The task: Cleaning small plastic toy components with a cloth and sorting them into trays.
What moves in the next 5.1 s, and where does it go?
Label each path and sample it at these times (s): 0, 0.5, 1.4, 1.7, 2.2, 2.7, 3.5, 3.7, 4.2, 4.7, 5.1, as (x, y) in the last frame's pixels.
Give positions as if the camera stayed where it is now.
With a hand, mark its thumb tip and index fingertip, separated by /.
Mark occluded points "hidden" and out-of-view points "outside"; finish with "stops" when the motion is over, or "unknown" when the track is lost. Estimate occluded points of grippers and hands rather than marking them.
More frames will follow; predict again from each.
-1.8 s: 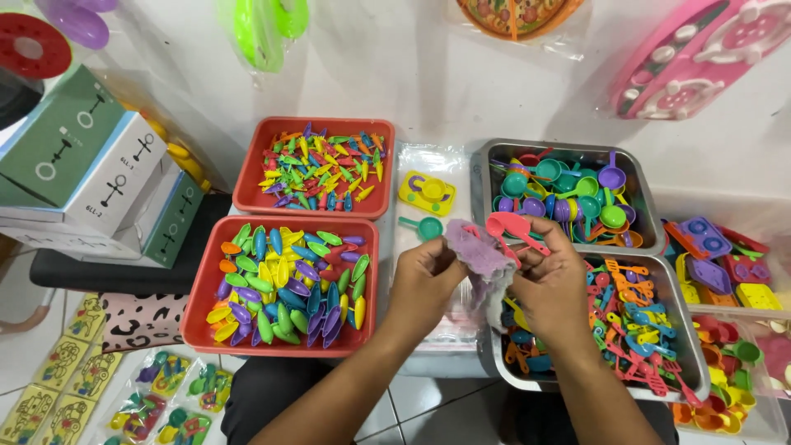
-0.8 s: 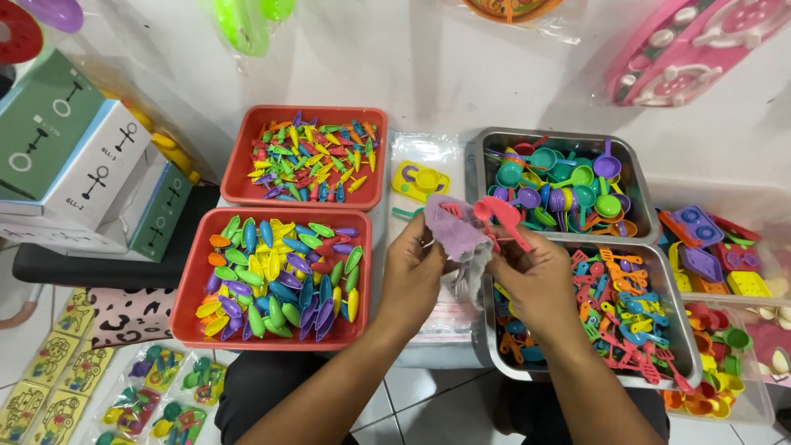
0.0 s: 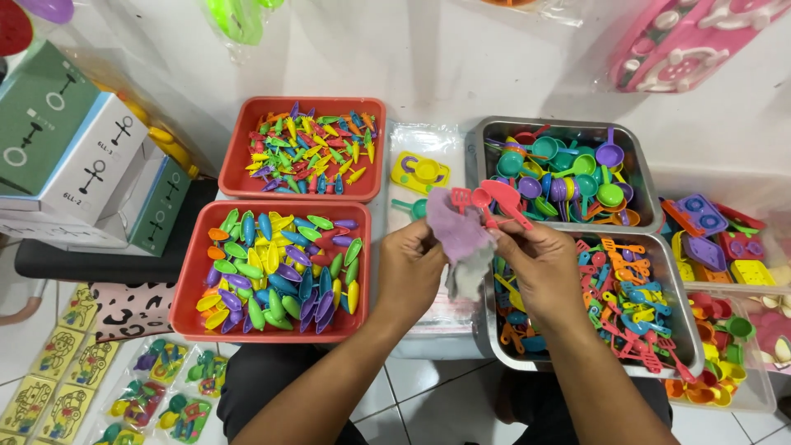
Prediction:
purple cleaning cloth: (459, 237) (425, 217) (478, 257) (481, 258) (470, 252) (484, 254) (469, 244) (442, 227) (463, 244) stops
bunch of red toy utensils: (497, 203) (512, 213) (503, 227) (501, 230) (491, 253) (505, 240) (509, 232) (476, 204) (499, 222) (490, 222) (482, 225)
left hand: (460, 235)/(459, 243) (395, 193)/(415, 206) (484, 269)/(483, 266) (488, 270)/(487, 264) (464, 259)/(474, 257) (477, 273)/(487, 263) (468, 258)/(481, 247) (460, 238)/(449, 216) (475, 263)/(468, 228) (474, 258)/(467, 238) (473, 253)/(463, 247)
right hand: (491, 237)/(490, 232) (544, 230)/(547, 222) (506, 244)/(504, 219) (504, 244)/(502, 221) (486, 249)/(487, 230) (505, 234)/(503, 216) (505, 243)/(507, 208) (534, 223)/(525, 210) (515, 233)/(519, 221) (513, 245)/(518, 240) (497, 248)/(501, 236)

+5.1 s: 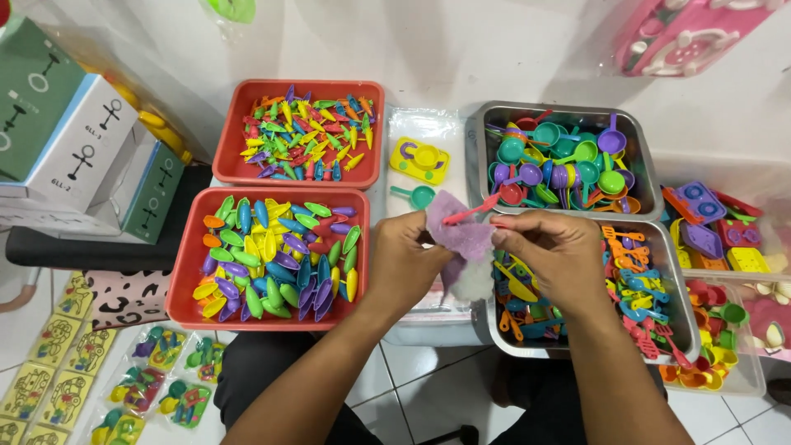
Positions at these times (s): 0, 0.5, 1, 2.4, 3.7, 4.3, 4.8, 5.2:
purple cleaning cloth: (461, 237) (431, 210) (393, 218) (538, 213) (470, 216) (476, 242) (480, 226) (482, 246)
bunch of red toy utensils: (480, 214) (533, 191) hidden (397, 213) stops
pair of small yellow toy vegetables: hidden hidden hidden hidden (439, 224) (452, 248) (459, 225) (461, 232)
left hand: (471, 242)/(461, 236) (441, 232)/(451, 210) (382, 195)/(377, 193) (304, 152)/(292, 152) (453, 231)/(452, 228) (454, 265)/(465, 243) (459, 249)/(473, 240) (453, 248)/(468, 248)
right hand: (495, 237)/(500, 224) (551, 195)/(553, 186) (462, 225)/(473, 194) (561, 196)/(562, 185) (572, 211)/(474, 208) (480, 237)/(478, 219) (475, 235)/(485, 226) (463, 242)/(485, 242)

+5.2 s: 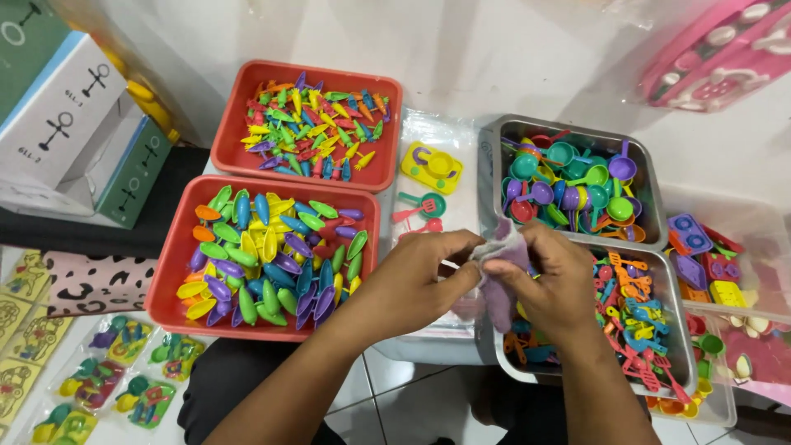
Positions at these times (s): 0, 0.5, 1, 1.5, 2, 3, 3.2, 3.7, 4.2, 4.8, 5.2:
purple cleaning cloth: (501, 266) (494, 265) (496, 263) (495, 251) (497, 250) (525, 251) (547, 242) (543, 247) (527, 256) (529, 254) (518, 255)
pair of small yellow toy vegetables: (482, 249) (486, 258) (479, 256) (495, 237) (487, 228) (525, 226) (526, 224) (548, 221) (524, 229) (505, 230) (490, 231)
left hand: (478, 268)/(491, 268) (449, 241)/(476, 253) (480, 275)/(478, 257) (476, 236)/(484, 234) (488, 242)/(491, 217) (507, 244)/(502, 227) (511, 248)/(511, 233) (496, 256)/(515, 229) (485, 263)/(504, 227) (500, 267)/(509, 229) (510, 252)/(508, 225)
right hand: (483, 260)/(503, 261) (490, 276)/(504, 268) (495, 262)/(504, 273) (490, 256)/(498, 247) (513, 249)/(501, 232) (526, 247)/(531, 235) (579, 233)/(573, 223) (563, 235)/(557, 217) (536, 251)/(552, 230) (537, 237)/(535, 234) (529, 244)/(527, 225)

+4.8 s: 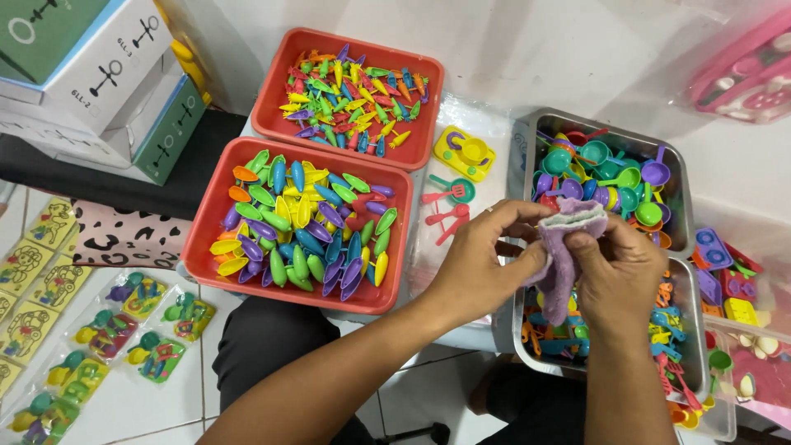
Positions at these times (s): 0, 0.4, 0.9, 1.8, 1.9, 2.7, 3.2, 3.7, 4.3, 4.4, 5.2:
purple cleaning cloth: (564, 247) (552, 247) (588, 230) (593, 226) (589, 222) (594, 237) (617, 224) (566, 242) (535, 271) (532, 270) (547, 259)
pair of small yellow toy vegetables: (545, 219) (532, 217) (524, 206) (464, 229) stops
pair of green toy vegetables: hidden hidden hidden hidden hidden hidden (444, 225) (540, 222) (531, 232) (530, 233) (519, 245)
left hand: (539, 255)/(551, 218) (552, 240)/(552, 213) (527, 194)/(527, 173) (304, 203)/(296, 194) (284, 210)/(282, 197) (379, 233)/(357, 216) (428, 237)/(426, 212) (558, 238)/(564, 219) (534, 253)/(546, 241) (534, 263)/(545, 242) (534, 264)/(540, 229)
right hand: (574, 230)/(572, 228) (564, 237)/(566, 218) (626, 206)/(609, 203) (616, 212)/(603, 187) (610, 212)/(603, 190) (605, 221)/(602, 200) (646, 217)/(635, 199) (616, 233)/(582, 213) (552, 271)/(535, 267) (547, 273)/(534, 259) (556, 246)/(532, 259)

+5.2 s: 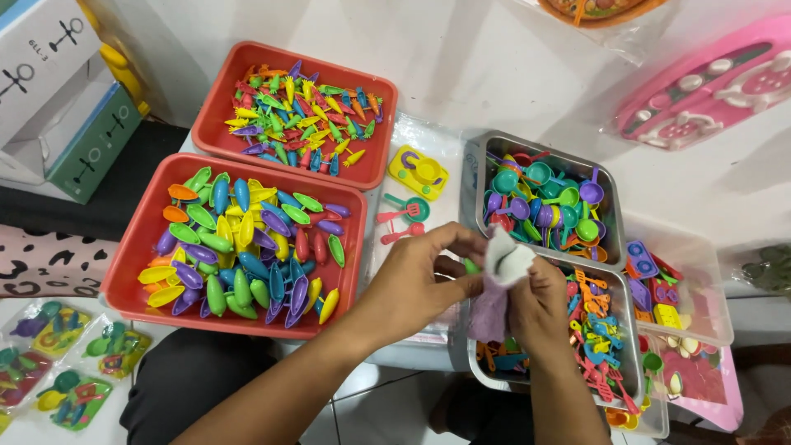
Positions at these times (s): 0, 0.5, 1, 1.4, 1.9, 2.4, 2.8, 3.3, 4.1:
purple cleaning cloth: (498, 279) (531, 243) (524, 250) (559, 275) (532, 264) (525, 255) (514, 263) (596, 265) (522, 245)
pair of green toy vegetables: (471, 266) (482, 218) (505, 238) (541, 274) (526, 263) (508, 250) (498, 237) (469, 238) (423, 239)
left hand: (485, 285)/(489, 251) (491, 238)/(478, 221) (496, 255)/(501, 236) (492, 286)/(532, 261) (480, 293)/(526, 258) (510, 275)/(511, 264) (498, 246)/(496, 233) (461, 244)/(460, 204) (448, 278)/(453, 233)
right hand: (505, 267)/(484, 279) (560, 246)/(536, 216) (513, 268)/(524, 241) (565, 277)/(552, 261) (532, 268)/(535, 254) (542, 260)/(520, 275) (520, 266)/(507, 283) (607, 260)/(585, 221) (545, 232)/(541, 224)

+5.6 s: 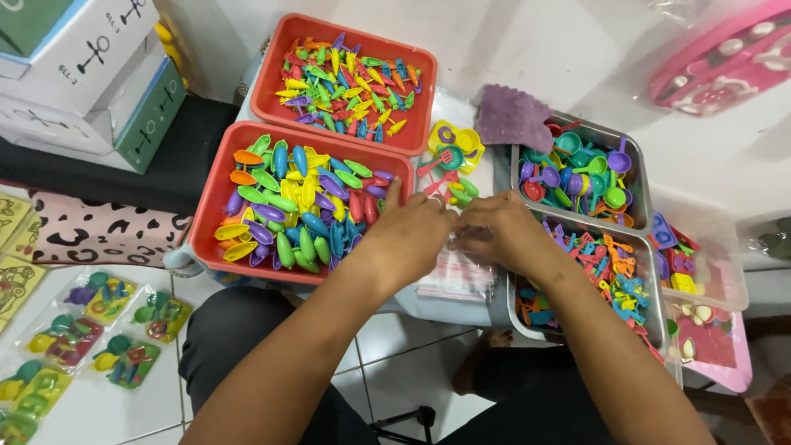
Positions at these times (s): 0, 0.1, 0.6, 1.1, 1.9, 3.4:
clear plastic bag: (457, 247) (457, 247) (458, 238) (466, 235) (443, 237) (537, 205)
left hand: (428, 240)/(447, 224) (424, 238)/(446, 220) (431, 206)/(450, 202) (459, 211)/(467, 212) (470, 184)/(493, 180) (518, 227)/(521, 216)
right hand: (459, 248)/(460, 234) (456, 248)/(457, 236) (474, 228)/(465, 223) (459, 197)/(457, 182) (495, 273)/(440, 225) (577, 210)/(580, 174)

